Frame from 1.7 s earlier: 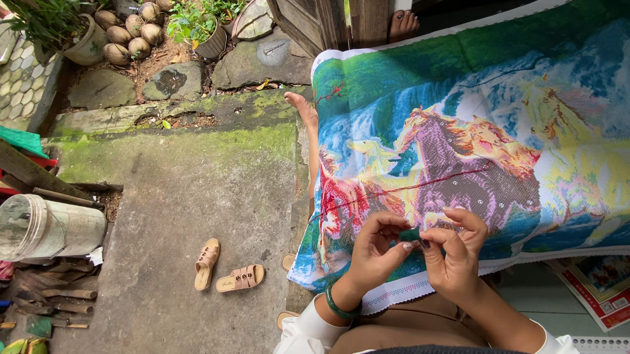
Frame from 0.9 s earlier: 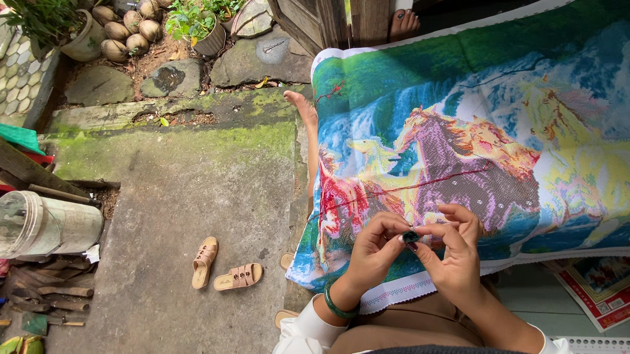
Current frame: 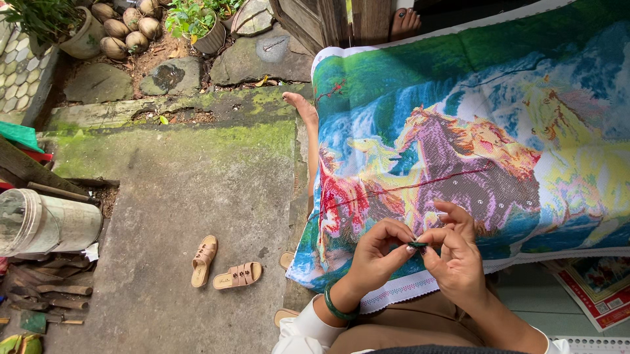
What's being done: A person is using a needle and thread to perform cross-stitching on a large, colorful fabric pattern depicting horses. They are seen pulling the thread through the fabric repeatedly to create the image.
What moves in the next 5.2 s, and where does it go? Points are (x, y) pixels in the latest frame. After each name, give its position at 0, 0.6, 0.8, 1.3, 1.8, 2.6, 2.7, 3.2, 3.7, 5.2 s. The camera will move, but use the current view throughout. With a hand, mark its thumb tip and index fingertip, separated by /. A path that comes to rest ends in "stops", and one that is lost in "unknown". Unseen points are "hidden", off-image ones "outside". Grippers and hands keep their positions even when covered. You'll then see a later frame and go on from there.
small dark green fabric scrap: (417, 244) (413, 238) (411, 238) (401, 233) (391, 198) (405, 193) (414, 198) (416, 199) (416, 197) (396, 182)
needle with red thread: (408, 188) (408, 188) (408, 188) (408, 188) (408, 188) (420, 183) (422, 182) (438, 177) (442, 180) (401, 203)
left hand: (412, 246)/(408, 241) (409, 243)/(408, 230) (411, 243)/(411, 235) (398, 232)/(403, 228) (387, 201)/(393, 196) (403, 195)/(403, 195) (408, 201)/(410, 200) (412, 201)/(411, 204) (413, 199)/(414, 196) (393, 184)/(397, 179)
right hand: (425, 248)/(420, 245) (423, 237)/(416, 233) (423, 238)/(416, 233) (488, 192)/(490, 178) (487, 156)/(486, 164) (484, 143)/(496, 151) (466, 147)/(484, 156) (484, 130)/(488, 127) (515, 137)/(513, 135) (410, 197)/(407, 177)

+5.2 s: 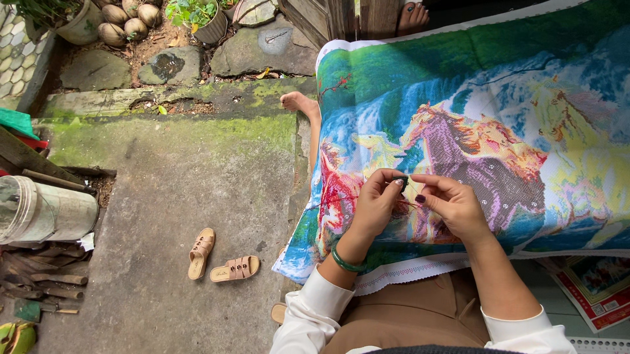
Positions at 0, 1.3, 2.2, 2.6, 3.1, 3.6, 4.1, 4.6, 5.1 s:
small dark green fabric scrap: (403, 181) (409, 184) (406, 184) (411, 181) (416, 180) (416, 181) (405, 185) stops
left hand: (400, 183)/(404, 177) (394, 173)/(399, 171) (400, 184)/(398, 175) (402, 183)/(402, 175) (410, 187)/(413, 181) (414, 186)/(414, 181) (407, 189)/(403, 180) (403, 186)/(399, 174) (402, 186)/(401, 180)
right hand: (417, 196)/(414, 176) (421, 194)/(415, 178) (430, 188)/(424, 186) (421, 191)/(416, 188) (426, 188)/(421, 181) (424, 189)/(419, 184) (431, 182)/(423, 184) (418, 190)/(406, 172) (420, 193)/(405, 178)

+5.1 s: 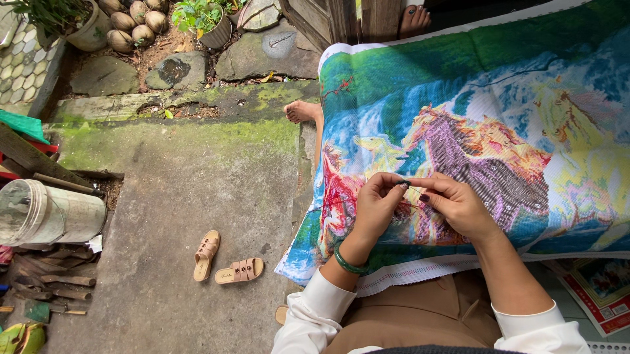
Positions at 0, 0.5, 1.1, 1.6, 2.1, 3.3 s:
small dark green fabric scrap: (404, 183) (408, 187) (413, 194) (415, 195) stops
left hand: (404, 187)/(402, 181) (409, 189)/(409, 185) (409, 191)/(410, 188) stops
right hand: (421, 194)/(406, 179) (427, 191)/(415, 180) (430, 196)/(419, 191) (430, 198)/(421, 194) (430, 194)/(421, 184) (428, 197)/(419, 189)

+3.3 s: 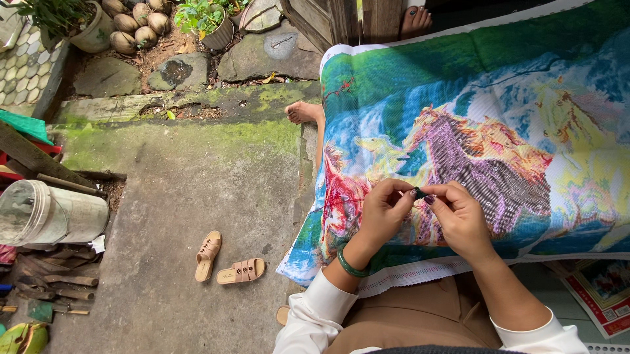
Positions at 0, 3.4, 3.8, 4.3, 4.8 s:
small dark green fabric scrap: (419, 194) hidden hidden (425, 201) (424, 212)
needle with red thread: (417, 206) (509, 197) (537, 208) (552, 209) (553, 211)
left hand: (412, 194)/(414, 189) (392, 167)/(394, 165) (424, 182)/(426, 176) (419, 200)/(426, 195) (417, 196)/(434, 202)

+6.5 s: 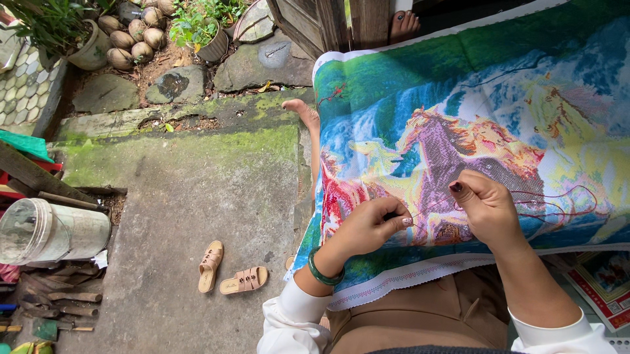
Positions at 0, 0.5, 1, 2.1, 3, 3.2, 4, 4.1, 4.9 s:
small dark green fabric scrap: hidden hidden hidden hidden hidden hidden hidden (404, 214) (413, 227)
needle with red thread: (543, 206) (545, 205) (541, 204) (530, 204) stops
left hand: (409, 221)/(404, 226) (399, 202)/(398, 207) (402, 195)/(407, 195) (402, 200)/(410, 200) (403, 209)/(409, 205) (401, 208)/(407, 203) (400, 214)/(409, 203) (397, 215)/(406, 199) (408, 218)/(410, 210)
right hand: (451, 184)/(465, 206) (452, 194)/(447, 199) (434, 191)/(425, 172) (426, 213)/(407, 199) (415, 209)/(409, 200) (416, 208)/(411, 204) (413, 213)/(409, 208) (415, 214)/(412, 208) (418, 221)/(414, 217)

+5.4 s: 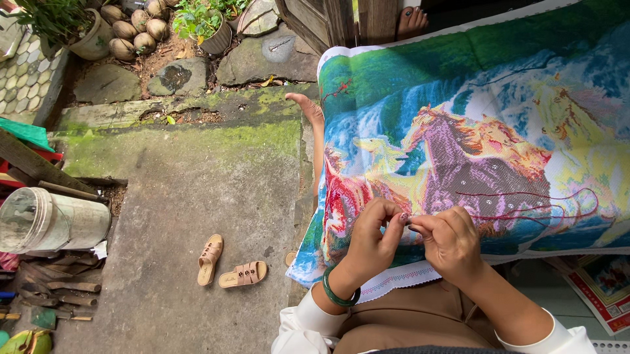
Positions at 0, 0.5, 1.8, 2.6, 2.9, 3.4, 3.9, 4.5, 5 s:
small dark green fabric scrap: (408, 223) (406, 222) (395, 225) (412, 242) (411, 220) (418, 219) (426, 217) (437, 217) (426, 208)
left hand: (402, 215)/(401, 221) (401, 210)/(405, 218) (389, 210)/(393, 220) (403, 231)/(405, 241) (396, 222)/(398, 228) (413, 237)/(401, 227) (429, 230)/(429, 184) (433, 227)/(432, 202) (438, 229)/(423, 203)
right hand: (416, 223)/(413, 219) (411, 222)/(405, 217) (417, 226)/(426, 240) (425, 213)/(441, 232) (441, 206)/(451, 225) (444, 205)/(456, 221) (436, 203)/(443, 221) (443, 199)/(445, 222) (460, 195)/(462, 224)

